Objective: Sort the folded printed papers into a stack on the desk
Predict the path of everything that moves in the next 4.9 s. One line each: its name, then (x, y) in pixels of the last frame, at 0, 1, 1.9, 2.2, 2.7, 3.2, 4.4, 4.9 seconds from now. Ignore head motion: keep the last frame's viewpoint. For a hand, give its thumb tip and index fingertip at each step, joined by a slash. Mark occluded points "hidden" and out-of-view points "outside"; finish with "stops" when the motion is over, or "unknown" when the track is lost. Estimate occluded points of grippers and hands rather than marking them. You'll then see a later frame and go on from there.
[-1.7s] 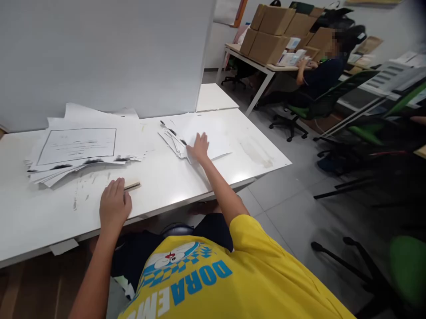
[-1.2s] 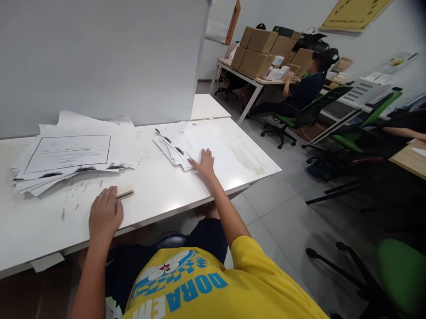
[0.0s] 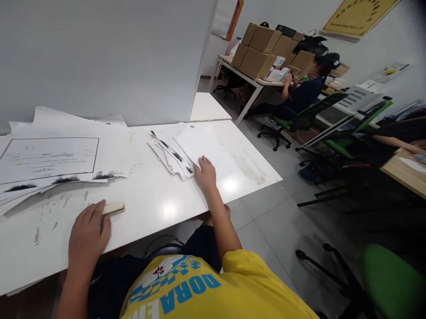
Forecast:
plain white paper set: (203, 151) (203, 151) (203, 151) (191, 166) (203, 186) (192, 189) (185, 192) (190, 197)
left hand: (108, 217)/(105, 199) (110, 216)/(107, 198) (111, 216)/(107, 197) (112, 222)/(111, 205) (170, 217)/(175, 199) (169, 223)/(175, 205) (163, 210)/(160, 190) (154, 201)/(148, 184)
right hand: (195, 166)/(198, 159) (201, 175)/(200, 160) (204, 172)/(199, 170) (218, 195)/(211, 190) (237, 204)/(224, 195) (219, 212)/(206, 202) (225, 182)/(222, 179) (223, 188)/(224, 184)

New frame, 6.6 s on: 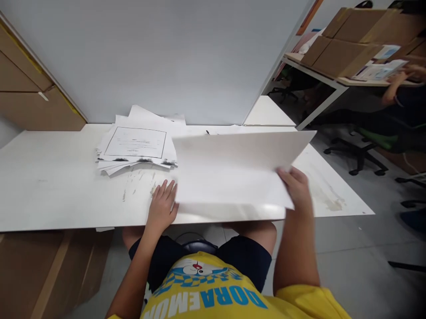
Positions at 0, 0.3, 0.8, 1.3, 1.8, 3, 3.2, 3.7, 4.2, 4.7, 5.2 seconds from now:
plain white paper set: (236, 170) (158, 139) (138, 148) stops
paper set with printed black frame: (255, 146) (255, 146) (255, 146) (255, 146) (267, 152) (266, 153) (266, 154) (256, 146) (253, 187) (255, 188) (257, 192)
left hand: (176, 201)/(178, 185) (175, 200)/(178, 185) (175, 198)/(177, 183) (174, 196)/(178, 180) (175, 196)/(177, 179) (176, 195)/(177, 179) (176, 195)/(178, 179) (177, 204)/(185, 191) (204, 179)/(189, 171) (215, 178)/(207, 170) (223, 187)/(218, 181)
right hand: (272, 171)/(274, 173) (188, 143)/(186, 144) (225, 153)/(233, 144) (247, 163)/(254, 159) (249, 162)/(251, 159) (249, 163)/(249, 160) (250, 163)/(249, 158) (275, 170)/(266, 164) (256, 218)/(245, 203) (250, 224)/(240, 202) (275, 198)/(287, 190)

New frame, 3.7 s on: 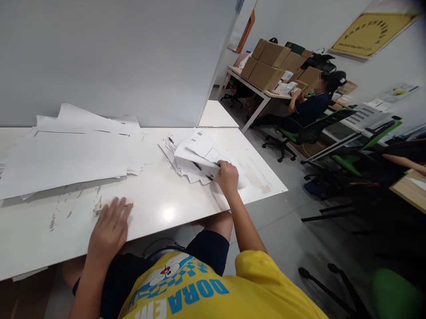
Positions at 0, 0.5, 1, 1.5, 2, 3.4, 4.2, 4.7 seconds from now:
cream stapler: (113, 208) (113, 208) (113, 208) (113, 208) (113, 208) (120, 206) (123, 205) (123, 208)
paper set with printed black frame: (205, 151) (200, 191) (198, 191) (198, 194) (186, 184) (183, 212) (178, 216) (179, 214)
left hand: (130, 222)/(136, 207) (160, 188)/(146, 181) (171, 186)/(165, 177) (177, 194)/(175, 188) (145, 193)/(139, 188) (128, 219)/(127, 199) (128, 210)/(130, 196) (132, 210)/(130, 204)
right hand: (224, 170)/(217, 165) (212, 217)/(202, 205) (207, 224)/(197, 205) (226, 195)/(235, 186) (226, 184)/(234, 168) (215, 215)/(211, 208) (211, 214)/(206, 207) (213, 209)/(209, 205)

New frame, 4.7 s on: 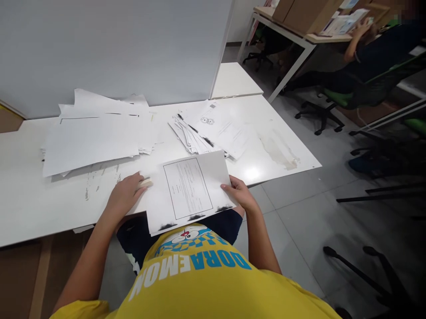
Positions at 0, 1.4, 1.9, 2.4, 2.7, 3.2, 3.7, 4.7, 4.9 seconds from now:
cream stapler: (136, 183) (124, 182) (128, 188) (133, 189) (136, 186) (124, 185) (128, 182) (154, 184) (155, 179)
paper set with printed black frame: (188, 189) (192, 181) (193, 176) (189, 181) (190, 180) (199, 152) (104, 126) (101, 130) (101, 130)
white paper set with round logo: (218, 128) (218, 128) (218, 128) (218, 128) (218, 128) (218, 128) (218, 128) (224, 123) (226, 115)
left hand: (144, 185)/(143, 180) (141, 188)/(143, 175) (141, 194)/(147, 184) (143, 192)/(137, 193) (144, 188)/(135, 192) (136, 185)/(140, 184) (130, 178)/(134, 174) (160, 185)/(161, 172) (162, 187)/(165, 175)
right hand: (222, 185)/(218, 181) (232, 170)/(231, 175) (232, 167)/(232, 172) (229, 169)/(231, 174) (229, 169)/(231, 174) (233, 153)/(235, 156) (142, 128)/(151, 121) (223, 139)/(229, 131) (236, 142)/(237, 132)

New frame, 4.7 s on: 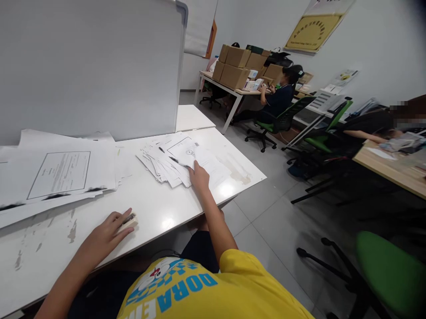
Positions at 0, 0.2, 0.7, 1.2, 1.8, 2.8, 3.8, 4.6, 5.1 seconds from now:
white paper set with round logo: (190, 154) (190, 148) (215, 163) (195, 182) (194, 198) (192, 204) (186, 196) (186, 194) (188, 198)
left hand: (130, 226)/(132, 209) (133, 227)/(136, 213) (129, 216)/(133, 207) (159, 202)/(146, 192) (163, 197)/(146, 185) (160, 198)/(154, 192) (164, 194)/(147, 181) (158, 194)/(151, 184) (158, 192)/(158, 194)
right hand: (191, 168)/(196, 161) (202, 169)/(202, 161) (225, 178)/(226, 172) (201, 205)/(205, 192) (195, 223)/(189, 227) (204, 178)/(210, 169) (205, 170)/(209, 163) (219, 173)/(224, 183) (216, 182)/(220, 185)

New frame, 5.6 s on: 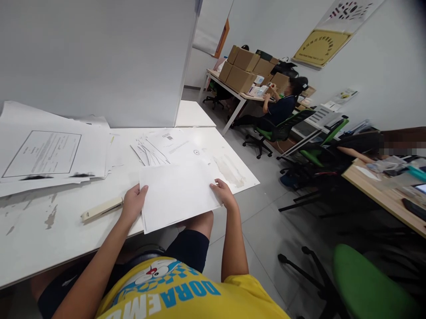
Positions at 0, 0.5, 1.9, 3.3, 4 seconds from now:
white paper set with round logo: (180, 195) (178, 210) (169, 216) (44, 138) (44, 138)
left hand: (149, 186)/(149, 191) (141, 199)/(137, 191) (112, 221)/(117, 201) (100, 213)/(103, 202) (100, 211)/(104, 202)
right hand: (210, 185)/(212, 185) (210, 198)/(208, 195) (198, 206)/(197, 200) (112, 141)/(123, 131) (174, 157)/(190, 151)

